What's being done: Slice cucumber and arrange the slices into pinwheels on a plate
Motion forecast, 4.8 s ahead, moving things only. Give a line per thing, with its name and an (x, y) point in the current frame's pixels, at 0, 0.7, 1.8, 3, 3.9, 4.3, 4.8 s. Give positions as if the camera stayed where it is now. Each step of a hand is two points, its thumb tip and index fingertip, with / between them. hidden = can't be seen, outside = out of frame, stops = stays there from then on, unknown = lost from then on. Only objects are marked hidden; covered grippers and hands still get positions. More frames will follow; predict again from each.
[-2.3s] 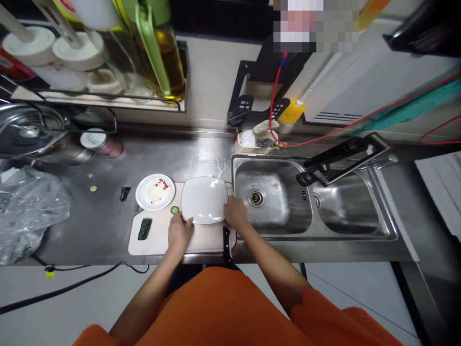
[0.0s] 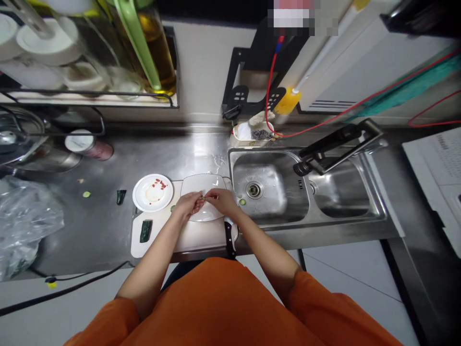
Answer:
thin cucumber slice: (204, 197) (205, 183) stops
left hand: (205, 190)/(203, 196) (201, 180)/(203, 179) (201, 178)/(202, 178) (197, 178)/(198, 177) (174, 212)/(172, 208) (173, 213)/(173, 209) (178, 214)/(175, 216)
right hand: (206, 197)/(205, 199) (209, 185)/(207, 189) (207, 192)/(204, 184) (206, 195)/(205, 187) (206, 215)/(207, 215) (206, 216)/(206, 215) (204, 214)/(201, 214)

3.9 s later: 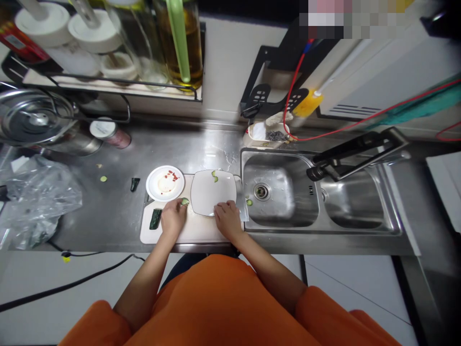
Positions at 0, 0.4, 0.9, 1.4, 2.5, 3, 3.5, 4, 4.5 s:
thin cucumber slice: (184, 202) (185, 201) (184, 202) (207, 196) (214, 175) stops
left hand: (185, 204)/(182, 200) (183, 205)/(183, 201) (188, 206)/(185, 208) (204, 194)/(202, 194) (212, 177)/(210, 175) (212, 177)/(211, 176) stops
right hand: (215, 211)/(215, 210) (215, 211)/(215, 210) (213, 209)/(210, 209) (212, 195)/(210, 197) (220, 173)/(218, 173) stops

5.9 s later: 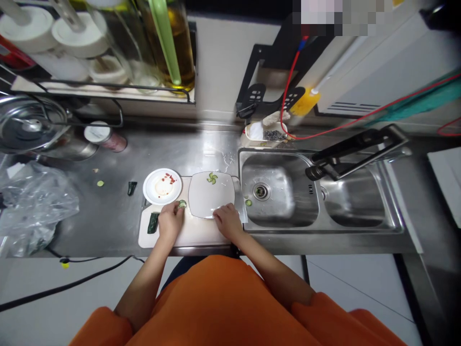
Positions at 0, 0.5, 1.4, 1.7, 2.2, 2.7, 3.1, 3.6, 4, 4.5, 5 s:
thin cucumber slice: (182, 204) (183, 204) (215, 206) (220, 202) (226, 196) stops
left hand: (181, 207)/(180, 203) (183, 207)/(181, 210) (214, 205)/(217, 206) (219, 204)/(218, 201) (224, 196)/(225, 195) (224, 195)/(226, 195) (224, 196)/(226, 196) (225, 196)/(227, 196) (225, 195)/(226, 195) (217, 194)/(220, 191) (180, 207)/(178, 203)
right hand: (216, 215)/(215, 217) (215, 215)/(213, 216) (217, 204)/(217, 205) (223, 201)/(222, 203) (232, 191)/(230, 191) (231, 190)/(230, 191) (231, 202)/(230, 193) (233, 203)/(232, 192) (233, 202)/(232, 191) (234, 201)/(233, 192) (218, 213)/(217, 208)

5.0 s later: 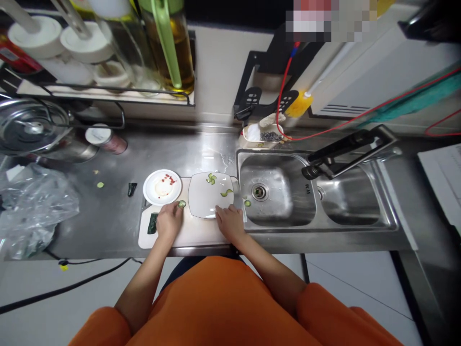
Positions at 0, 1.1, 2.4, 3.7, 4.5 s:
thin cucumber slice: (181, 204) (184, 207) (223, 200) (226, 193) (227, 193)
left hand: (180, 207)/(178, 203) (186, 208)/(182, 208) (223, 201)/(219, 196) (222, 191)/(224, 190) (224, 190)/(224, 190)
right hand: (217, 213)/(216, 208) (212, 215)/(210, 212) (227, 203)/(225, 205) (233, 194)/(232, 192) (231, 194)/(231, 196)

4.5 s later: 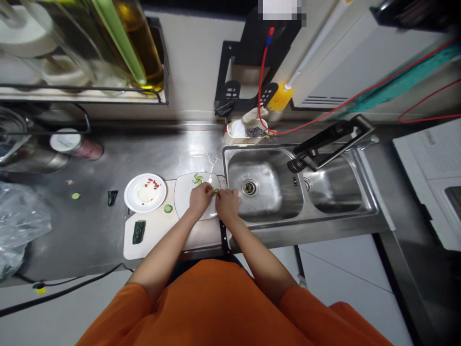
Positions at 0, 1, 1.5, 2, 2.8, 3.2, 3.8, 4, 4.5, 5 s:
thin cucumber slice: (168, 209) (168, 209) (168, 209) (168, 209) (167, 208) (191, 213) (199, 211) stops
left hand: (211, 190)/(212, 189) (211, 190)/(213, 190) (207, 189)/(208, 189) (162, 213)/(160, 208) (167, 211)/(165, 211) (190, 216)/(190, 215) (197, 208)/(198, 210) (197, 209)/(196, 205) (196, 208)/(198, 207) (195, 208)/(198, 209)
right hand: (219, 194)/(219, 195) (217, 202)/(216, 201) (218, 203)/(217, 202) (205, 216)/(205, 216) (203, 220)/(202, 219) (194, 213)/(193, 213) (201, 212)/(200, 214) (203, 211)/(202, 213) (204, 213)/(202, 218) (202, 213)/(204, 213)

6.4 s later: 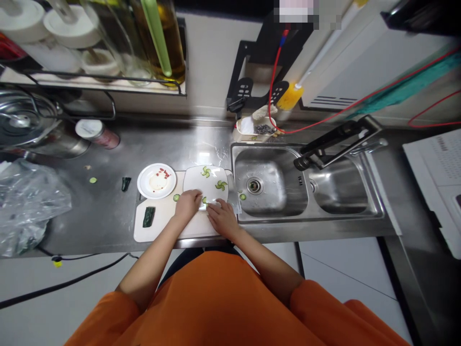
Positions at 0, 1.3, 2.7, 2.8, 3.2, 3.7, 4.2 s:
thin cucumber slice: (176, 197) (181, 200) (204, 201) stops
left hand: (200, 196)/(202, 197) (181, 203)/(180, 201) (201, 202)/(201, 200) (201, 204)/(201, 201) (201, 205)/(203, 204) (201, 205)/(202, 205) (200, 205)/(202, 208)
right hand: (209, 215)/(206, 208) (207, 212)/(203, 211) (210, 198)/(206, 198) stops

